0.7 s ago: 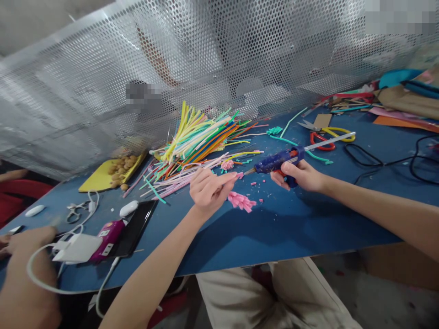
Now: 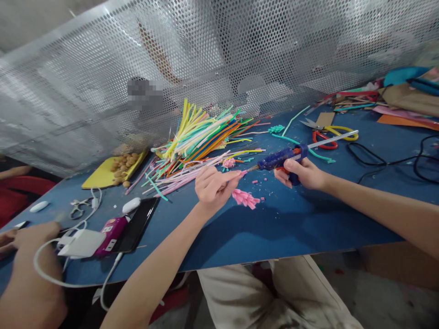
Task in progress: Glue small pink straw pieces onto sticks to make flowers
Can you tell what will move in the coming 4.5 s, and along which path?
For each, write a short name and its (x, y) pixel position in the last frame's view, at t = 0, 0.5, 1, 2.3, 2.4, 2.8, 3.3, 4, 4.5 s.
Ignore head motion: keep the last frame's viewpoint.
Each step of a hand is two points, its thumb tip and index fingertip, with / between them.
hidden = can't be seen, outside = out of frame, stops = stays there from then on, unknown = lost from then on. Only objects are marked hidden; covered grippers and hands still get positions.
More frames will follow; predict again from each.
blue hot glue gun: (283, 160) (282, 156) (280, 152) (277, 149) stops
pink straw flower on a stick: (245, 198) (244, 196) (253, 197) (264, 197) (264, 194) (260, 182) stops
small pink straw piece: (244, 172) (244, 173) (255, 182) (264, 177) (268, 170) (271, 168) (269, 175) hidden hidden
left hand: (238, 177)/(238, 174) (237, 175)/(239, 175) (247, 184)/(251, 181) (257, 194)/(257, 184) (256, 195)/(256, 185) (250, 184)/(247, 179) (252, 185)/(249, 181) (249, 184)/(247, 179) (248, 183)/(247, 178)
right hand: (284, 162)/(288, 180) (277, 160)/(283, 177) (286, 153)/(278, 146) (264, 177)/(263, 178) (268, 168)/(267, 170) (274, 165)/(270, 165) (272, 177)/(269, 159) (272, 182)/(266, 173) (274, 179)/(271, 176)

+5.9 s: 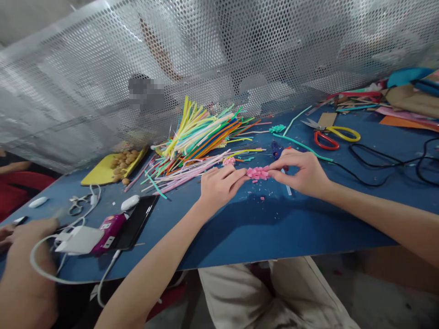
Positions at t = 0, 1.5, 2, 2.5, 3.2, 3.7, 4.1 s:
pink straw flower on a stick: (258, 174) (268, 167) (268, 165) (269, 165) (269, 168) (270, 165) (276, 152)
black smartphone: (137, 222) (137, 222) (137, 222) (140, 222) (161, 213) (201, 203) (198, 173)
right hand: (269, 174)/(267, 173) (278, 167)/(277, 167) (277, 165)/(278, 165) (277, 165)/(279, 166) (279, 167)/(278, 166) (280, 163)/(278, 164) (286, 149)/(284, 151)

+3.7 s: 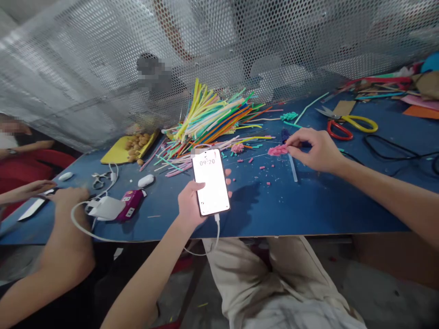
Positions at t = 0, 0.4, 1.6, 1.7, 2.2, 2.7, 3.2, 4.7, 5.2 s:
pink straw flower on a stick: (278, 151) (285, 138) (290, 134) stops
black smartphone: (211, 182) (208, 154) (214, 158) (214, 158) (214, 158) (214, 158) (214, 159) (150, 195) (151, 196)
left hand: (207, 184)/(218, 164) (198, 145)/(223, 145) (185, 148)/(225, 146) (186, 148)/(225, 146) (186, 147)/(225, 145) (187, 148)/(225, 146) (188, 148)/(225, 147) (158, 184)/(150, 192) (253, 150)/(249, 137)
right hand: (288, 149)/(286, 151) (295, 135)/(293, 137) (301, 133)/(298, 132) (301, 133)/(298, 132) (300, 133)/(297, 134) (299, 133)/(296, 134) (298, 135)/(297, 135) (298, 135)/(295, 135) (302, 133)/(302, 133)

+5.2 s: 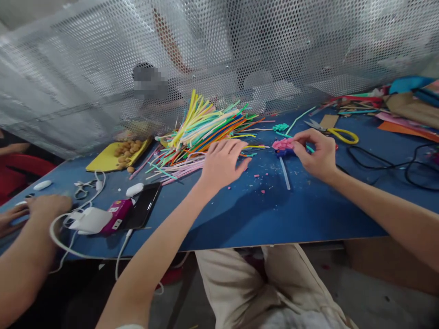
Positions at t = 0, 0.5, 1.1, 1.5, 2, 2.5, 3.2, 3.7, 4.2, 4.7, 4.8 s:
pink straw flower on a stick: (283, 144) (265, 161) (258, 162) (260, 163) (260, 164) (261, 167) (260, 166) (263, 170) (261, 167) (251, 154) (249, 153)
left hand: (249, 160)/(245, 147) (249, 165)/(250, 161) (242, 166)/(246, 162) (244, 167)/(247, 164) (246, 168)/(248, 165) (247, 170)/(248, 166) (246, 170)/(249, 165) (248, 171)/(251, 170) (245, 170)/(251, 168) (240, 159)/(242, 155) (238, 159)/(240, 154)
right hand: (294, 144)/(293, 145) (276, 160)/(276, 163) (269, 169)/(271, 161) (268, 170)/(268, 167) (271, 169)/(270, 167) (271, 169)/(270, 167) (276, 162)/(269, 156) (277, 164)/(270, 154) (289, 160)/(284, 154) (288, 157)/(285, 157) (288, 155)/(285, 156)

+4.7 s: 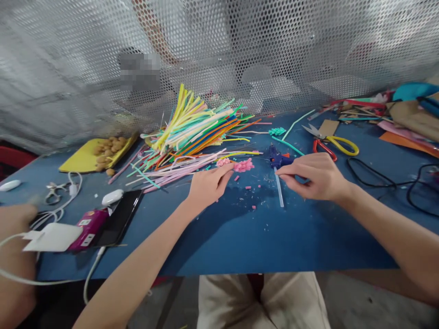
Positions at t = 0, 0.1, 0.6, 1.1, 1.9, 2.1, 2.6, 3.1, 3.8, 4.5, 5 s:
pink straw flower on a stick: (243, 166) (240, 166) (242, 166) (244, 173) (244, 177) (247, 180) (249, 179) (248, 179) (233, 162) (236, 168) (243, 174)
left hand: (230, 173)/(233, 166) (228, 172)/(230, 165) (224, 175)/(233, 171) (232, 179)/(232, 179) (233, 180)/(238, 175) (236, 183)/(240, 178) (234, 182)/(240, 179) (234, 182)/(240, 178) (225, 172)/(224, 169) (232, 175)/(226, 176) (238, 179)/(233, 180)
right hand: (284, 177)/(280, 178) (284, 176)/(280, 176) (279, 180)/(275, 180) (270, 182)/(267, 182) (268, 176)/(261, 172) (267, 179)/(261, 174) (262, 186)/(254, 172) (259, 190)/(255, 174) (261, 180)/(257, 173) (276, 163)/(276, 155) (283, 168)/(283, 155)

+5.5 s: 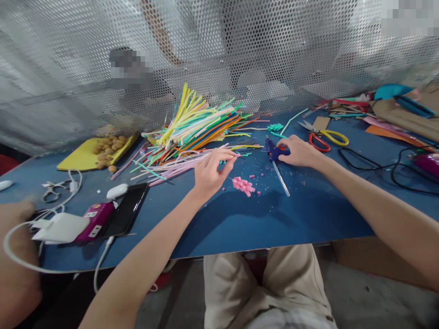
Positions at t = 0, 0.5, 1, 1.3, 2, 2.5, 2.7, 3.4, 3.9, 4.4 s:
blue hot glue gun: (276, 152) (282, 137) (277, 149) (276, 150) (276, 150) (277, 143) (279, 150) (276, 146) stops
pink straw flower on a stick: (243, 186) (242, 187) (243, 189) (244, 189) (244, 190) (246, 195) (248, 196) (256, 207) (254, 207) (259, 189)
small pink straw piece: (238, 155) (239, 157) (240, 159) (241, 160) (241, 161) (247, 165) (250, 171) (258, 180) (258, 183) (261, 172)
left hand: (233, 159)/(231, 160) (235, 161)/(230, 158) (236, 163)/(231, 159) (238, 163)/(233, 159) (238, 165)/(234, 159) (241, 168)/(242, 164) (244, 172)/(245, 168) (254, 182)/(253, 179) (255, 183)/(253, 177) (251, 181)/(249, 173)
right hand: (279, 156)/(278, 148) (284, 144)/(275, 155) (284, 149)/(279, 170) (282, 150)/(281, 172) (283, 151)/(283, 170) (274, 150)/(279, 148) (289, 151)/(279, 139) (261, 179)/(258, 178) (261, 182)/(259, 184) (265, 170)/(264, 171)

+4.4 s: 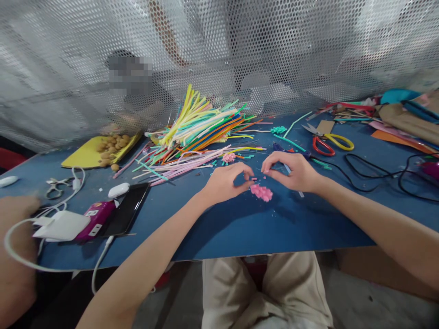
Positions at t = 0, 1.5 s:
pink straw flower on a stick: (261, 193) (255, 169)
small pink straw piece: (264, 175) (268, 168)
left hand: (253, 184)/(252, 176) (244, 169)/(245, 167)
right hand: (268, 174)/(267, 174) (274, 168)/(275, 169)

